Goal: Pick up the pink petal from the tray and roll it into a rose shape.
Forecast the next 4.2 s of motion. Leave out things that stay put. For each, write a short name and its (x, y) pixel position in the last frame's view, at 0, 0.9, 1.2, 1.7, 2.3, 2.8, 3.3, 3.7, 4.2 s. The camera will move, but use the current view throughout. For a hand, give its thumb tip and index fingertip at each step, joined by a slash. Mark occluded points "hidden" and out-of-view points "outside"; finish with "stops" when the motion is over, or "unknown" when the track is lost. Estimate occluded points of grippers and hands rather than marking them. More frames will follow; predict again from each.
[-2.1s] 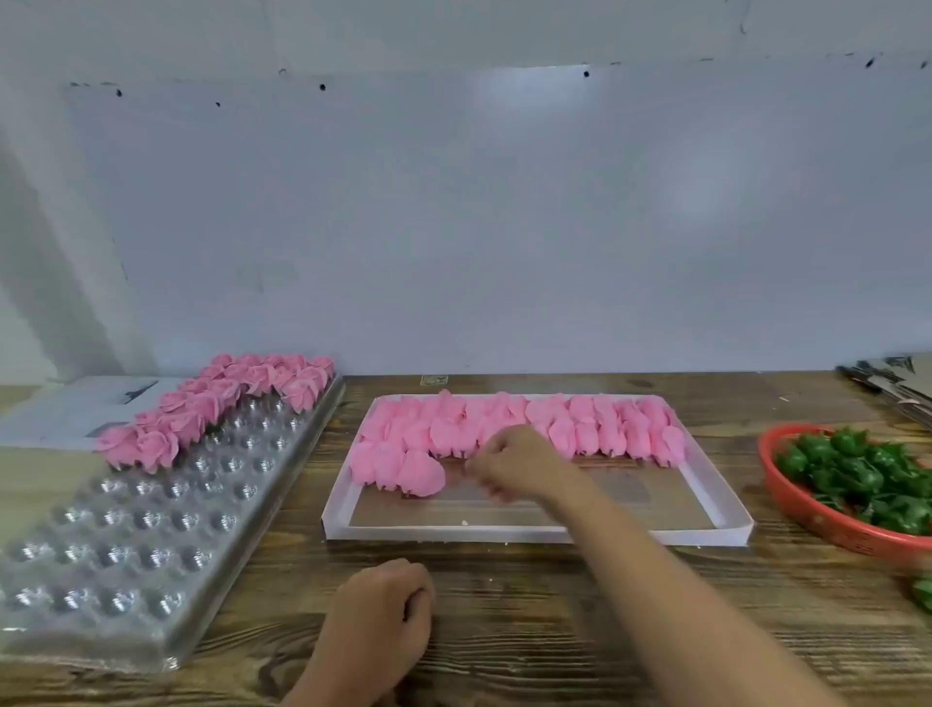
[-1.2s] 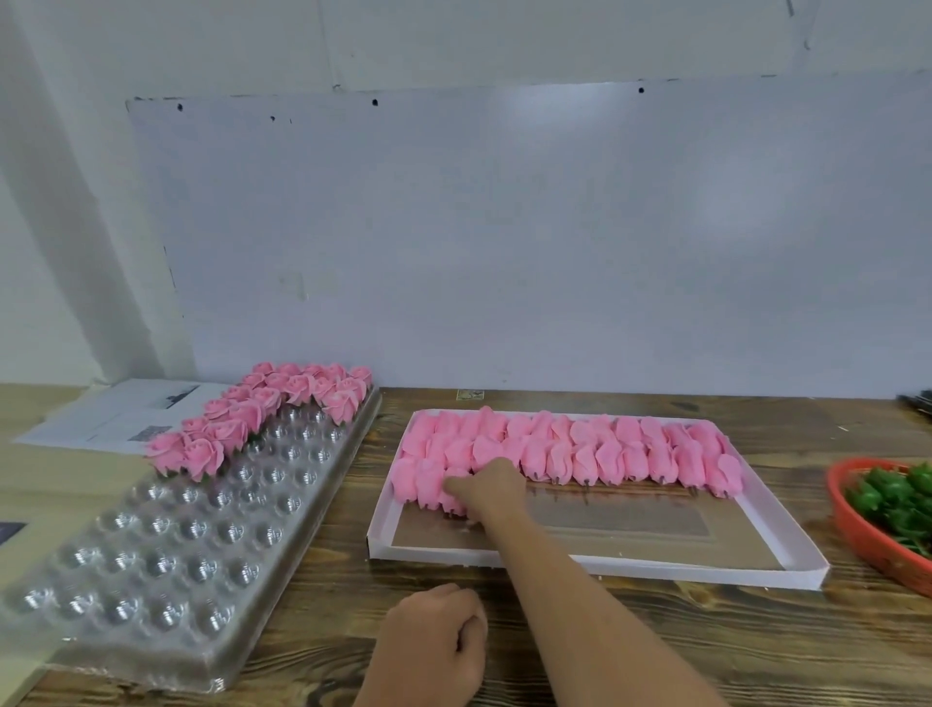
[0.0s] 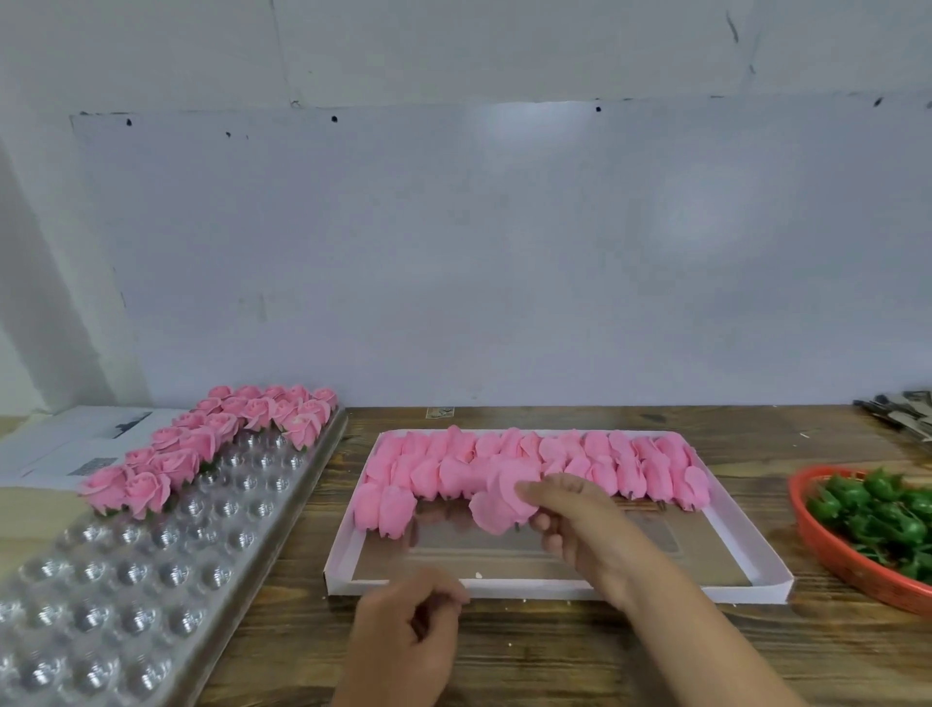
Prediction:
pink foam rose: (504, 496) (552, 515) (550, 514) (537, 511) (527, 504) (544, 514) (547, 512) (543, 516) (535, 512)
left hand: (437, 608)/(470, 605) (543, 528)/(543, 521) (551, 548)/(542, 520) (559, 533)/(531, 511) (547, 537)/(518, 505) (546, 549)/(533, 523) (550, 538)/(532, 514) (561, 537)/(541, 507) (545, 530)/(521, 513)
right hand: (512, 493)/(539, 501) (550, 519)/(533, 502) (558, 521)/(538, 503) (546, 513)/(555, 513) (536, 525)/(536, 495) (517, 545)/(528, 504) (542, 521)/(530, 484) (540, 524)/(525, 491) (517, 543)/(538, 486)

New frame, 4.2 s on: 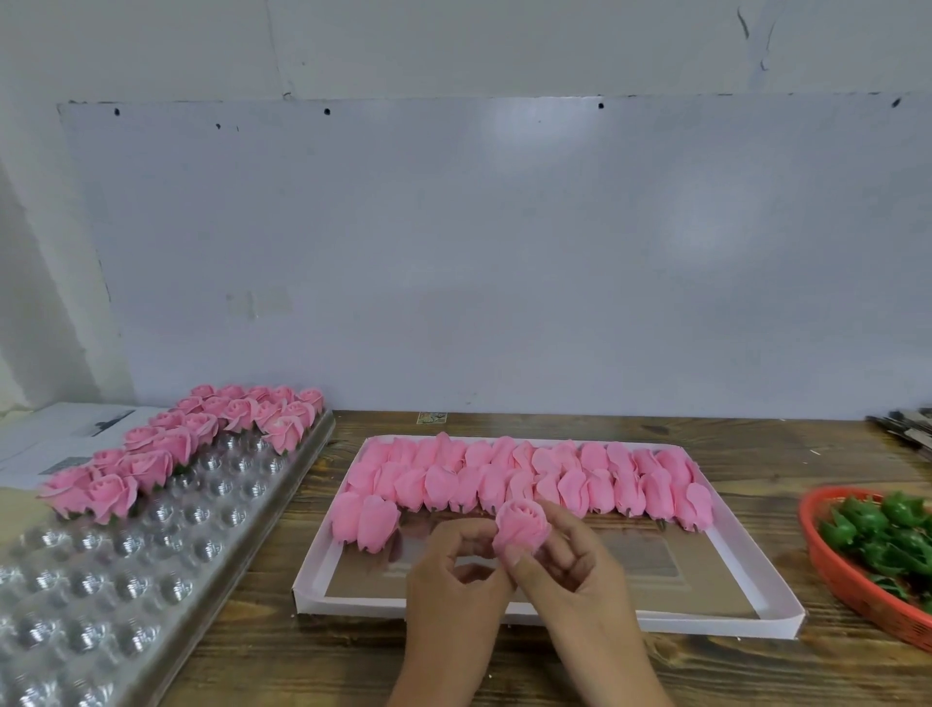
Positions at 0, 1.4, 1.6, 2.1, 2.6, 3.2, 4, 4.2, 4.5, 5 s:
pink foam rose: (521, 529) (537, 553) (534, 550) (519, 530) (527, 527) (510, 571) (483, 550) (481, 550) (473, 558) (484, 569)
left hand: (532, 550)/(506, 530) (558, 596)/(546, 542) (546, 588)/(537, 545) (518, 548)/(512, 529) (518, 537)/(525, 529) (557, 604)/(554, 546) (508, 508)/(525, 511) (504, 502)/(522, 520) (512, 518)/(495, 499) (464, 503)/(489, 554)
right hand: (501, 563)/(526, 501) (536, 534)/(502, 525) (531, 545)/(504, 527) (522, 565)/(511, 514) (528, 552)/(519, 517) (517, 581)/(479, 557) (476, 592)/(488, 548) (479, 573)/(477, 571) (473, 581)/(461, 584) (469, 582)/(477, 543)

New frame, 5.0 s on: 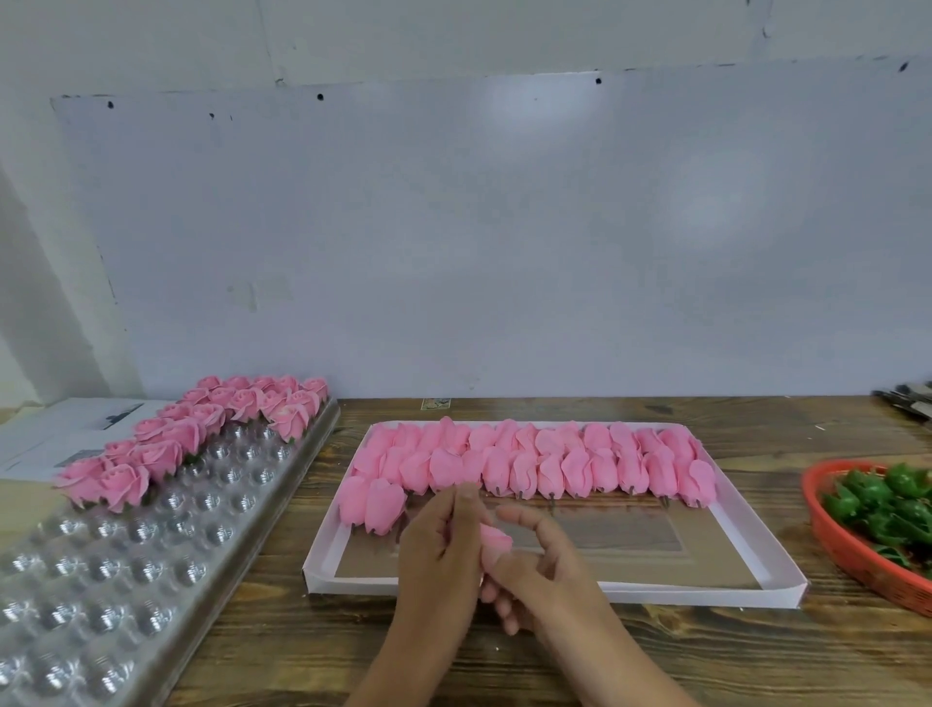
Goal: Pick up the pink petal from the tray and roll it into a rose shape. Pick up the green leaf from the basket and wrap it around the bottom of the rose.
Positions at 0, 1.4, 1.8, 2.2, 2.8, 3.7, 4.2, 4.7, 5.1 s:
pink foam rose: (488, 545) (493, 544) (512, 547) (500, 552) (491, 547) (472, 538) stops
left hand: (467, 481)/(493, 531) (466, 510)/(494, 551) (482, 507)/(504, 538) (467, 504)/(489, 545) (458, 507)/(471, 548) (435, 498)/(465, 533) stops
right hand: (474, 557)/(481, 521) (489, 564)/(492, 506) (489, 565)/(489, 530) (498, 554)/(487, 526) (538, 502)/(523, 494) (855, 524)/(885, 527) (857, 519)/(869, 511) (867, 519)/(873, 536) (895, 514)/(871, 506)

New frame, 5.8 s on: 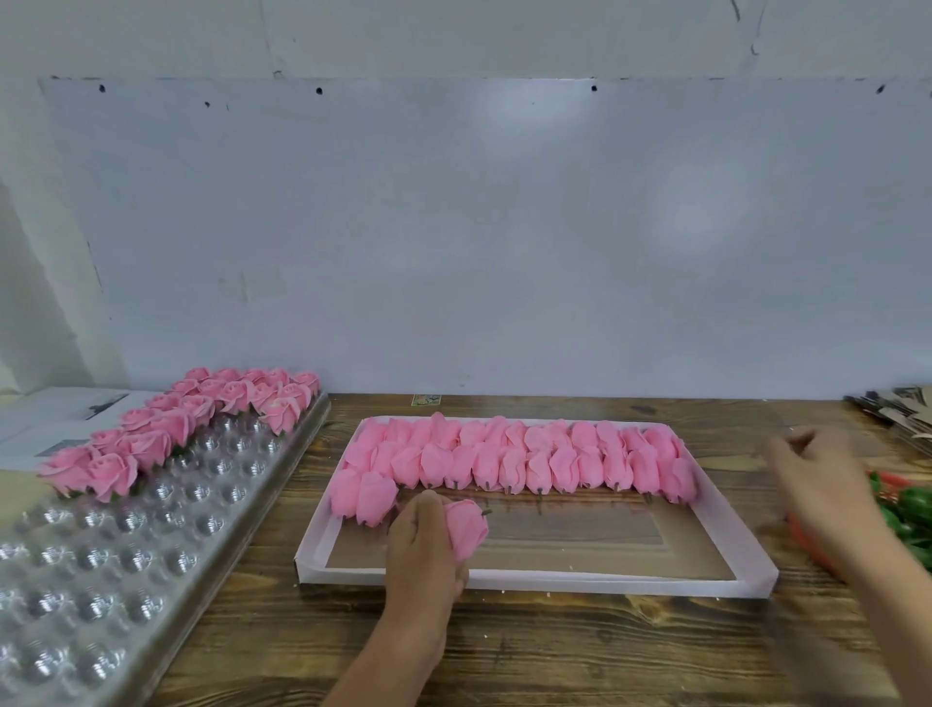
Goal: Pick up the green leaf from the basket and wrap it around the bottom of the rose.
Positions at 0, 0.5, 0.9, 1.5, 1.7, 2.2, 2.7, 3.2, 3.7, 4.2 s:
pink foam rose: (465, 528) (464, 526) (466, 528) (474, 537) (475, 539) (478, 545) (483, 554) (499, 518) (516, 505) (494, 541)
green plastic leaf base: hidden (538, 492) (512, 517) (492, 523) (493, 523) (490, 537) (493, 547) (523, 520) hidden hidden
left hand: (427, 491)/(455, 519) (427, 495)/(447, 525) (430, 494)/(454, 530) (446, 501)/(469, 532) (447, 500)/(470, 532) (451, 500)/(471, 536) (455, 503)/(471, 545) (487, 496)/(499, 506) (540, 535)/(503, 482) (552, 568)/(536, 527)
right hand: (768, 447)/(775, 463) (544, 490)/(527, 467) (518, 523)/(509, 490) (490, 549)/(494, 501) (489, 549)/(492, 500) (498, 539)/(490, 520) (496, 545)/(485, 525) (530, 521)/(515, 502) (517, 538)/(509, 495) (490, 585)/(470, 543)

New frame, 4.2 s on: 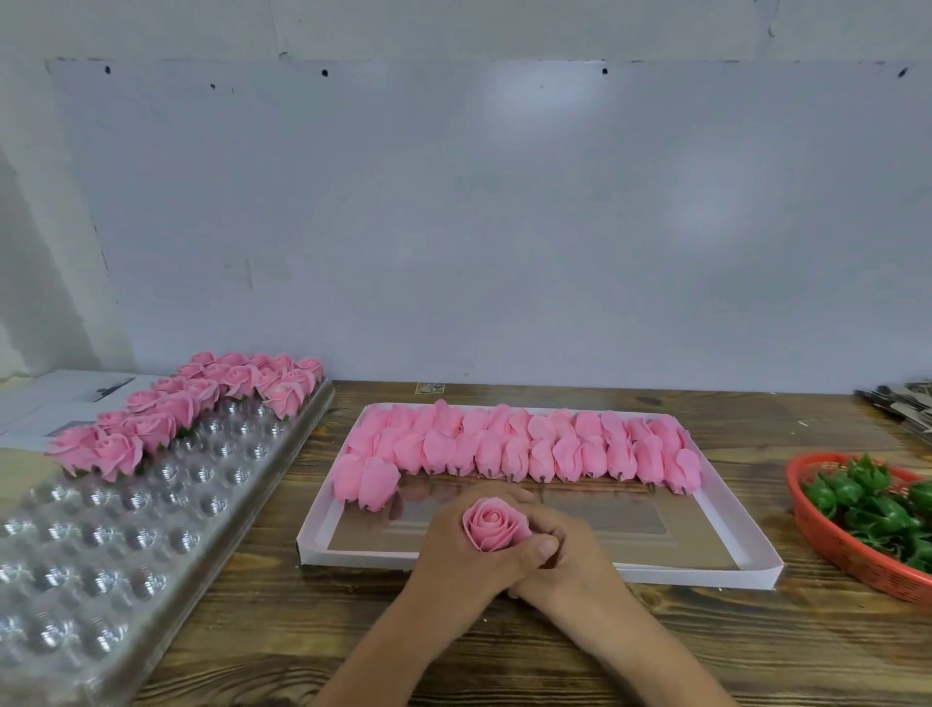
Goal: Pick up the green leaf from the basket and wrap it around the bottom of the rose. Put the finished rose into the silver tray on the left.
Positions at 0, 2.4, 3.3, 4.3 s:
pink foam rose: (495, 525) (244, 375) (253, 392) (254, 395)
left hand: (553, 552)/(538, 512) (264, 392)/(243, 390) (266, 411)/(244, 404) (269, 418)/(243, 408)
right hand: (491, 568)/(471, 527) (455, 543)/(464, 552) (477, 529)/(500, 564) (507, 563)/(461, 557)

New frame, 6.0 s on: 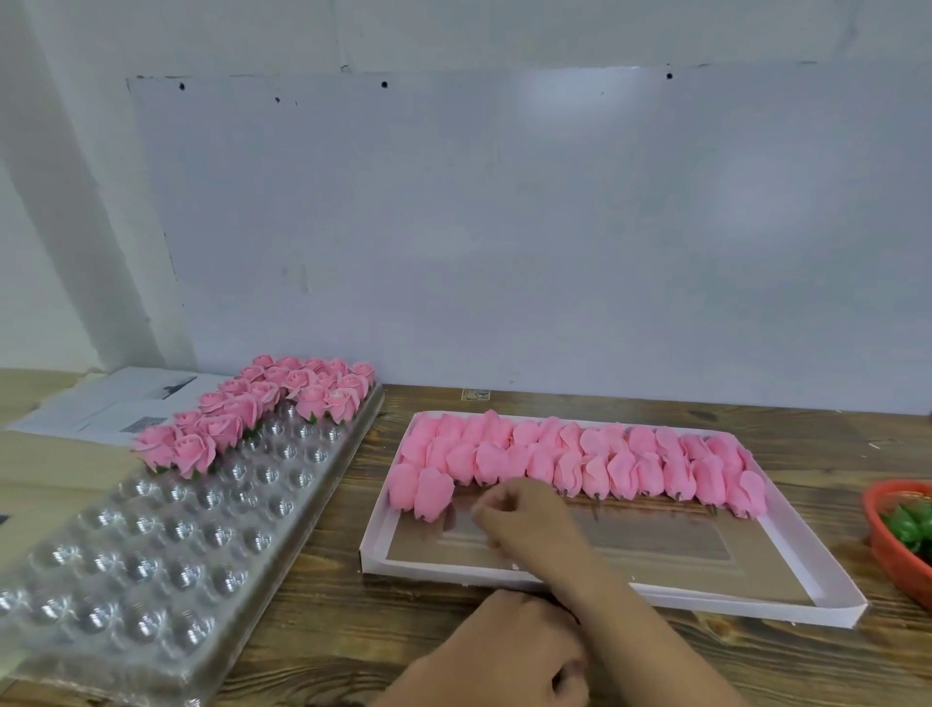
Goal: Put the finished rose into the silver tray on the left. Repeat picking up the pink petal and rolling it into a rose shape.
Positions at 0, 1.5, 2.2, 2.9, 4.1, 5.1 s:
pink foam rose: (433, 493) (489, 479) (573, 522) (561, 559) (550, 548) (546, 561)
right hand: (480, 514)/(480, 534) (500, 483)/(494, 476) (583, 542)/(550, 511) (570, 551)/(537, 565) (555, 564)/(550, 525) (560, 566)/(515, 537)

